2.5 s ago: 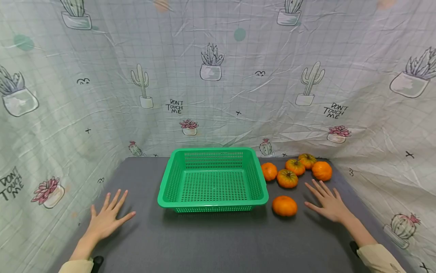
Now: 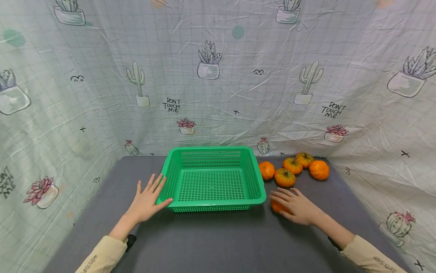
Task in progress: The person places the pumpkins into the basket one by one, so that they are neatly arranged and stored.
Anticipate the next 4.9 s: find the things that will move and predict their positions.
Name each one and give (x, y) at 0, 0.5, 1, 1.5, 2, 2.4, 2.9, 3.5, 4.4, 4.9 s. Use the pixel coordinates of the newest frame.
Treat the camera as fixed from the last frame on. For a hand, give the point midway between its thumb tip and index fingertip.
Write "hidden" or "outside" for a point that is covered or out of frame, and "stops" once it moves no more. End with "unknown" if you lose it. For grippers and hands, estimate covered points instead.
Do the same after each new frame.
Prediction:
small orange pumpkin: (281, 205) (282, 205) (281, 204) (284, 202) (284, 200) (282, 190) (280, 181) (272, 172) (255, 162) (247, 158)
right hand: (273, 205) (275, 212) (278, 208) (279, 205) (278, 200) (277, 189) (276, 182) (268, 173) (251, 161) (242, 158)

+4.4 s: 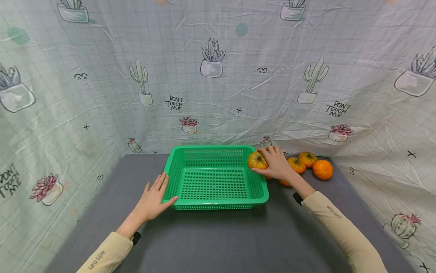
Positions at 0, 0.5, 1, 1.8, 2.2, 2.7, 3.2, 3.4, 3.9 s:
small orange pumpkin: (258, 161) (249, 157) (241, 159) (240, 163) (238, 170) stops
right hand: (254, 160) (245, 157) (237, 158) (235, 162) (234, 163) (235, 164) (238, 161) (241, 159) (254, 164)

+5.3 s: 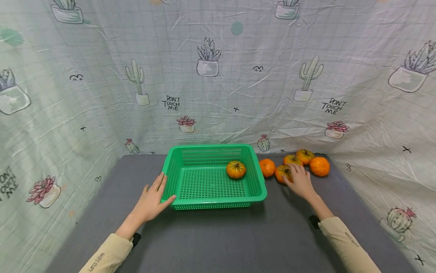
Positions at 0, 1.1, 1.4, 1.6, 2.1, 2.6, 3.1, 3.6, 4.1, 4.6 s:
small orange pumpkin: (284, 174) (284, 174) (283, 174) (283, 173) (283, 174) (283, 174) (284, 173) (285, 172) (281, 172) (273, 171)
right hand: (283, 171) (280, 169) (279, 170) (279, 171) (279, 172) (280, 172) (281, 172) (281, 171) (277, 171) (270, 171)

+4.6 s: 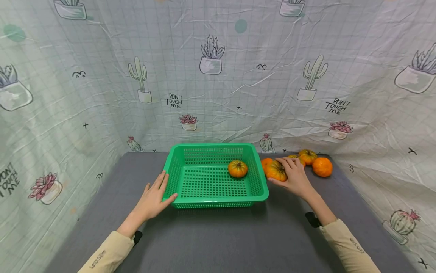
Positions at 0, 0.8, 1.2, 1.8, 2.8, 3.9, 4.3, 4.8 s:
small orange pumpkin: (276, 171) (261, 174) (255, 175) (247, 178) (243, 183) (239, 187) stops
right hand: (272, 170) (254, 174) (248, 174) (240, 178) (237, 185) (236, 185) (237, 183) (243, 177)

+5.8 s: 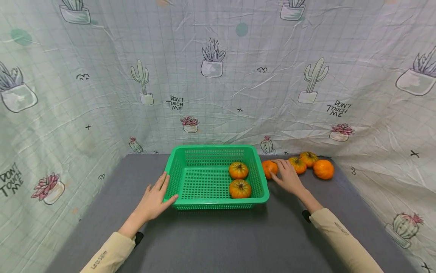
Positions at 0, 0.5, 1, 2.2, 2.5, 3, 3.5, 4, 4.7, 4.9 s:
small orange pumpkin: (270, 169) (270, 169) (270, 169) (283, 173) (278, 172) (274, 170) stops
right hand: (270, 168) (268, 169) (268, 169) (279, 175) (274, 170) stops

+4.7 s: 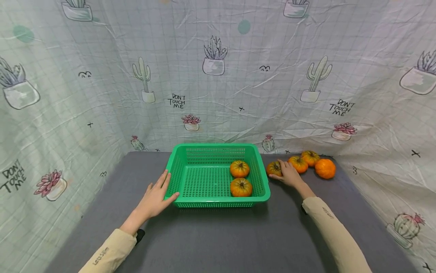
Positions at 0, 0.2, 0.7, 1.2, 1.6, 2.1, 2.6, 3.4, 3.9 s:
small orange pumpkin: (275, 169) (275, 169) (277, 169) (276, 168) (275, 162) (260, 155) (246, 150) (226, 138) (220, 144)
right hand: (273, 168) (273, 168) (274, 169) (273, 168) (272, 161) (257, 156) (242, 150) (224, 136) (216, 140)

